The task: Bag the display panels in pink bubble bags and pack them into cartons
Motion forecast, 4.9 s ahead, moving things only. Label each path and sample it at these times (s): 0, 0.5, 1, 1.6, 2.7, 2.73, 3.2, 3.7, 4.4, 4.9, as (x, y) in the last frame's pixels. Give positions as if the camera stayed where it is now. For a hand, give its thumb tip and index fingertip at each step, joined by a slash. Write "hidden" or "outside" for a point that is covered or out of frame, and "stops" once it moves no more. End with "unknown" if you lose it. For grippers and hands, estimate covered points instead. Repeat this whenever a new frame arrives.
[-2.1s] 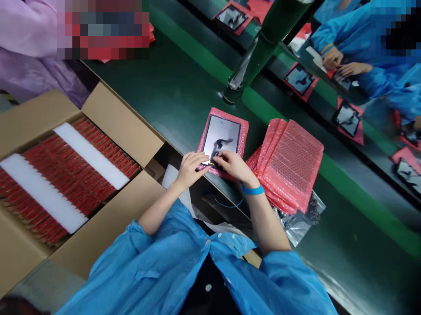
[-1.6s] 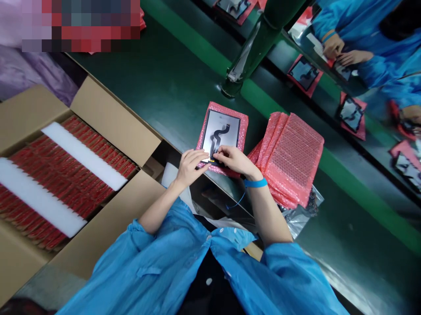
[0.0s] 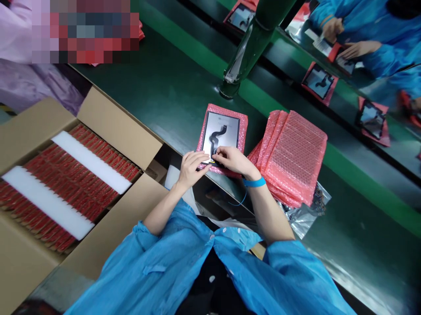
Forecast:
black flex cable: (215, 140) (215, 140) (218, 140) (222, 146) (222, 146) (222, 146) hidden hidden hidden hidden
pink bubble bag: (299, 154) (299, 154) (299, 154) (299, 154) (267, 176) (275, 174) (271, 43) (221, 139) stops
display panel: hidden hidden hidden hidden (278, 187) (280, 183) (264, 199) (245, 171) (225, 141) (231, 144)
right hand: (211, 157)/(218, 161) (215, 160)/(217, 161) (217, 173)/(211, 163) (243, 185)/(247, 170) (306, 240)/(325, 228) (304, 238)/(313, 219) (298, 229)/(281, 211) unknown

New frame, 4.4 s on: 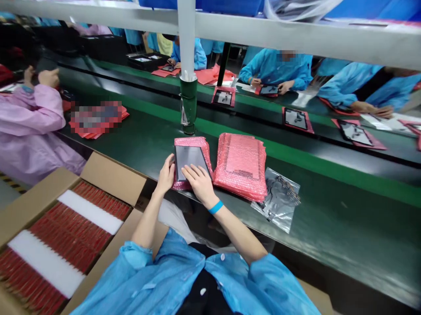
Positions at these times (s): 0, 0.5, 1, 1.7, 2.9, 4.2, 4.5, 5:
black flex cable: hidden hidden hidden (276, 203) (189, 161) (185, 163) (186, 163) (188, 165)
left hand: (173, 162)/(173, 155) (184, 178)/(185, 175) (185, 181)/(188, 179) (184, 181)/(188, 179) (183, 179)/(184, 177) (183, 180)/(189, 173) (184, 180)/(189, 174) (186, 177)/(186, 169)
right hand: (189, 179)/(179, 170) (200, 199)/(197, 186) (266, 214)/(276, 204) (269, 204)/(278, 215) (186, 173)/(191, 174) (189, 180)/(187, 176) (190, 188)/(185, 175) (233, 186)/(238, 170)

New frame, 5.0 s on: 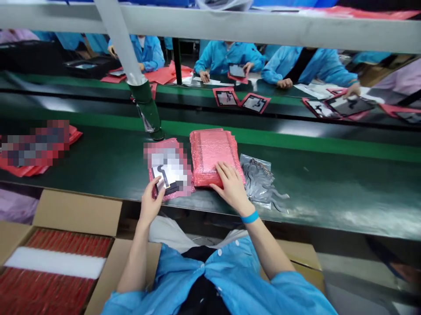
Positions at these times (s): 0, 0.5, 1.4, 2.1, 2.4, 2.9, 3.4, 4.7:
pink bubble bag: (214, 155) (209, 195) (155, 164) (167, 167) stops
display panel: hidden (207, 195) hidden (170, 159) (172, 166) stops
black flex cable: hidden hidden hidden hidden hidden (263, 205) (255, 209) (166, 169)
left hand: (164, 187)/(162, 178) (197, 186)/(208, 189) (144, 152)/(147, 152) (150, 172)/(149, 161) (168, 189)/(170, 183) (170, 188)/(172, 186) (171, 188)/(172, 186) (166, 187)/(169, 181)
right hand: (212, 182)/(213, 164) (214, 228)/(210, 218) unknown

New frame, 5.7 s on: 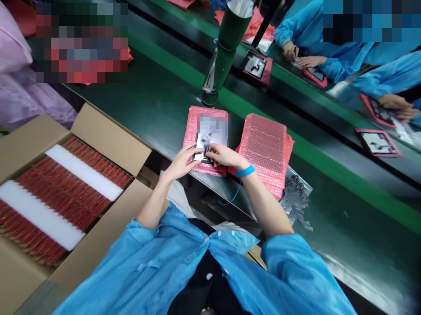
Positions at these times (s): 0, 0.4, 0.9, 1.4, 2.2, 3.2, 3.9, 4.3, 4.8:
pink bubble bag: (263, 152) (263, 152) (263, 152) (263, 152) (263, 152) (238, 178) (245, 173) (233, 171) (205, 144)
display panel: hidden hidden hidden hidden hidden (232, 177) (242, 180) (242, 193) (285, 232)
left hand: (201, 161)/(204, 152) (201, 161)/(204, 151) (201, 161)/(205, 152) (202, 161)/(207, 148) (201, 161)/(207, 153) (230, 165)/(235, 167) (231, 115)/(238, 126) (227, 121)/(214, 130) (224, 112)/(223, 108)
right hand: (204, 155)/(209, 156) (204, 156)/(209, 156) (203, 156)/(209, 157) (205, 156)/(210, 158) (206, 172)/(203, 158) (223, 220)/(228, 215) (260, 216)/(248, 209) (266, 229)/(252, 223) (323, 258)/(314, 252)

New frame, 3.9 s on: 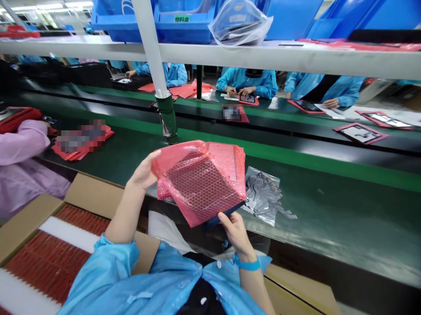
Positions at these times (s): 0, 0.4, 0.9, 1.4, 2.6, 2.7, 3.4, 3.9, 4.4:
pink bubble bag: (197, 182) (192, 184) (177, 173) (176, 175) (176, 171) stops
display panel: (205, 190) (209, 201) (259, 225) (186, 154) (178, 170) stops
black flex cable: hidden hidden hidden hidden (256, 219) (257, 222) (197, 157) (160, 169) (162, 168)
left hand: (161, 147)/(176, 152) (168, 151)/(165, 159) (181, 145)/(180, 143) (166, 179)/(165, 171) (175, 189)/(175, 186) (175, 189)/(175, 186) (173, 189)/(173, 185) stops
right hand: (218, 213)/(214, 212) (227, 223)/(223, 224) (285, 232)/(283, 233) (189, 177)/(180, 169) (251, 227)/(255, 219) (255, 227)/(255, 223) (205, 176)/(210, 173) (168, 179)/(176, 178) (164, 182)/(175, 183)

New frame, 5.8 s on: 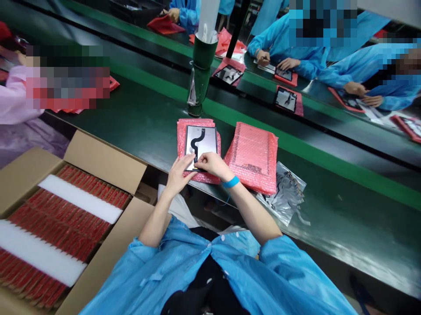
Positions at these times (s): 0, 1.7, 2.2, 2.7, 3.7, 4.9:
black flex cable: (196, 145) (221, 156) hidden hidden hidden hidden
pink bubble bag: (253, 156) (249, 187) (250, 138) (204, 96) (198, 152) (204, 151)
display panel: hidden (255, 190) (258, 148) (254, 204) (209, 150) (205, 153)
right hand: (194, 165)/(199, 166) (247, 216)/(246, 210) (265, 213)/(255, 196) (271, 220)/(269, 211) (207, 168)/(217, 159) (276, 230)/(278, 221)

